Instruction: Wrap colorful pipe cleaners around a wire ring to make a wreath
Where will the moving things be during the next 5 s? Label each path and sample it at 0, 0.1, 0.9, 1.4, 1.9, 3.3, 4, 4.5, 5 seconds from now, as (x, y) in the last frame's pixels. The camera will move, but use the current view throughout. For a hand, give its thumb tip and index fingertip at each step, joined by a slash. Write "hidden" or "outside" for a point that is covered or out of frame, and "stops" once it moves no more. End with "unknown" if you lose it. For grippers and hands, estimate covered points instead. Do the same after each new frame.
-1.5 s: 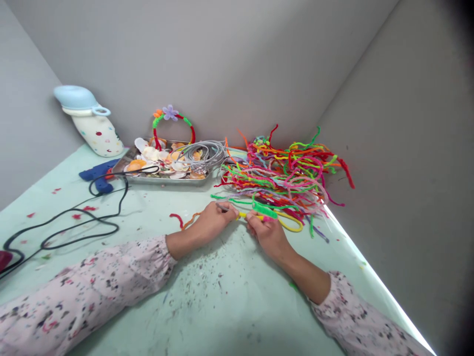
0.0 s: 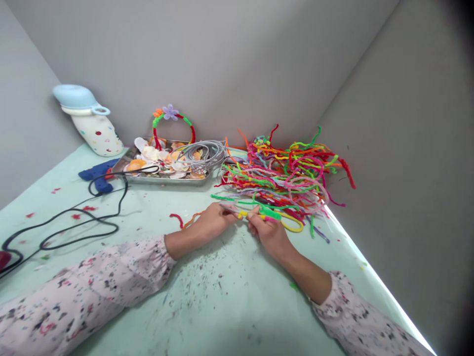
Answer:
left hand: (238, 218)/(238, 222) (240, 219)/(241, 221) (241, 218)/(240, 214) (244, 218)/(241, 218) (241, 217)/(239, 220) (237, 206)/(231, 220) (239, 206)/(238, 207) (238, 206)/(240, 207) (237, 206)/(236, 217)

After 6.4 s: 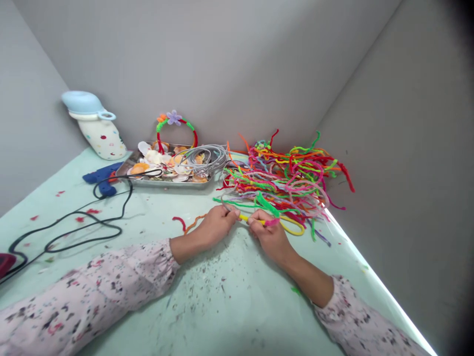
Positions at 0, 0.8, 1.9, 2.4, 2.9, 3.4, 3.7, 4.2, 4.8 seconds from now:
wire ring wrapped in green, pink and yellow pipe cleaners: (244, 219) (244, 215) (252, 214) (252, 218) (277, 209) (269, 172) (260, 180) (248, 204) (245, 212)
left hand: (241, 211)/(231, 226) (237, 207)/(232, 219) (243, 219)/(247, 219) (243, 220)/(248, 223) (227, 200)/(223, 190) (237, 194)/(233, 208) (232, 186)/(237, 197) (247, 192)/(238, 209) (248, 205)/(242, 215)
right hand: (251, 220)/(253, 229) (246, 219)/(247, 213) (258, 205)/(253, 212) (260, 208)/(255, 215) (278, 213)/(266, 207) (291, 194)/(282, 191) (284, 191)/(274, 197) (263, 209)/(255, 218) (254, 215)/(250, 216)

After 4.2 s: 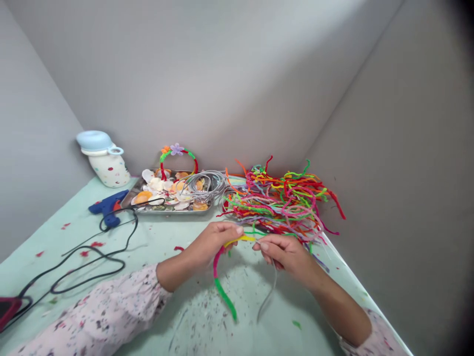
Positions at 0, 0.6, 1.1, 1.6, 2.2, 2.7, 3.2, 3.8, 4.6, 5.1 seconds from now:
wire ring wrapped in green, pink and yellow pipe cleaners: (247, 238) (244, 245) (243, 235) (244, 237) (243, 238) (243, 235) (248, 223) (247, 224) (244, 234) (243, 234)
left hand: (245, 228)/(237, 244) (246, 240)/(241, 248) (239, 229)/(235, 236) (239, 235)/(235, 239) (239, 237)/(235, 241) (235, 225)/(237, 234) (233, 225)/(232, 234) (236, 228)/(231, 236) (238, 232)/(237, 236) (236, 233)/(235, 236)
right hand: (260, 243)/(253, 250) (252, 249)/(248, 248) (256, 240)/(252, 239) (257, 241)/(251, 239) (258, 243)/(250, 242) (259, 240)/(251, 236) (267, 233)/(259, 228) (266, 234)/(259, 228) (259, 240)/(252, 238) (256, 241)/(251, 236)

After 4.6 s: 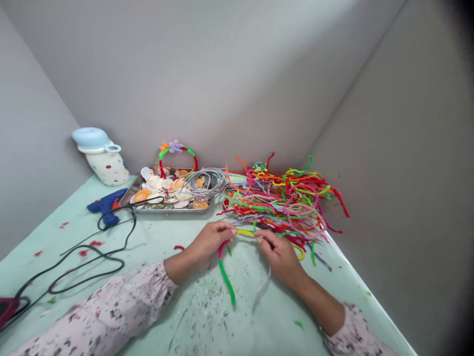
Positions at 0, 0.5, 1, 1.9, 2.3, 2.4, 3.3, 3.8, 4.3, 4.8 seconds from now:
wire ring wrapped in green, pink and yellow pipe cleaners: (245, 232) (245, 233) (244, 231) (246, 230) (245, 231) (245, 231) (244, 245) (240, 242) (241, 238) (246, 232)
left hand: (239, 230)/(238, 234) (237, 231)/(236, 234) (238, 225)/(231, 240) (238, 230)/(233, 240) (236, 227)/(231, 241) (235, 225)/(230, 242) (242, 241)/(239, 245) (240, 233)/(239, 241) (238, 230)/(237, 238) (238, 233)/(235, 238)
right hand: (260, 238)/(253, 237) (258, 239)/(252, 234) (260, 239)/(254, 236) (261, 238)/(256, 234) (259, 239)/(256, 235) (260, 239)/(255, 235) (253, 250)/(248, 247) (254, 248)/(248, 246) (256, 245)/(253, 245) (261, 238)/(259, 240)

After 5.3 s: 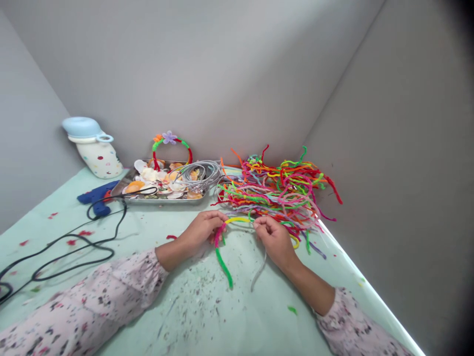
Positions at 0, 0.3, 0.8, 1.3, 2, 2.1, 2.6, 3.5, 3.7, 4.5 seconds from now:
right hand: (255, 224)/(255, 227) (256, 228)/(253, 228) (255, 225)/(252, 225) (262, 193)/(258, 191) (254, 182)/(249, 181) (249, 179)/(243, 177) (260, 163)/(257, 160) (248, 173)/(245, 171) (256, 161)/(256, 164) (263, 176)/(262, 178)

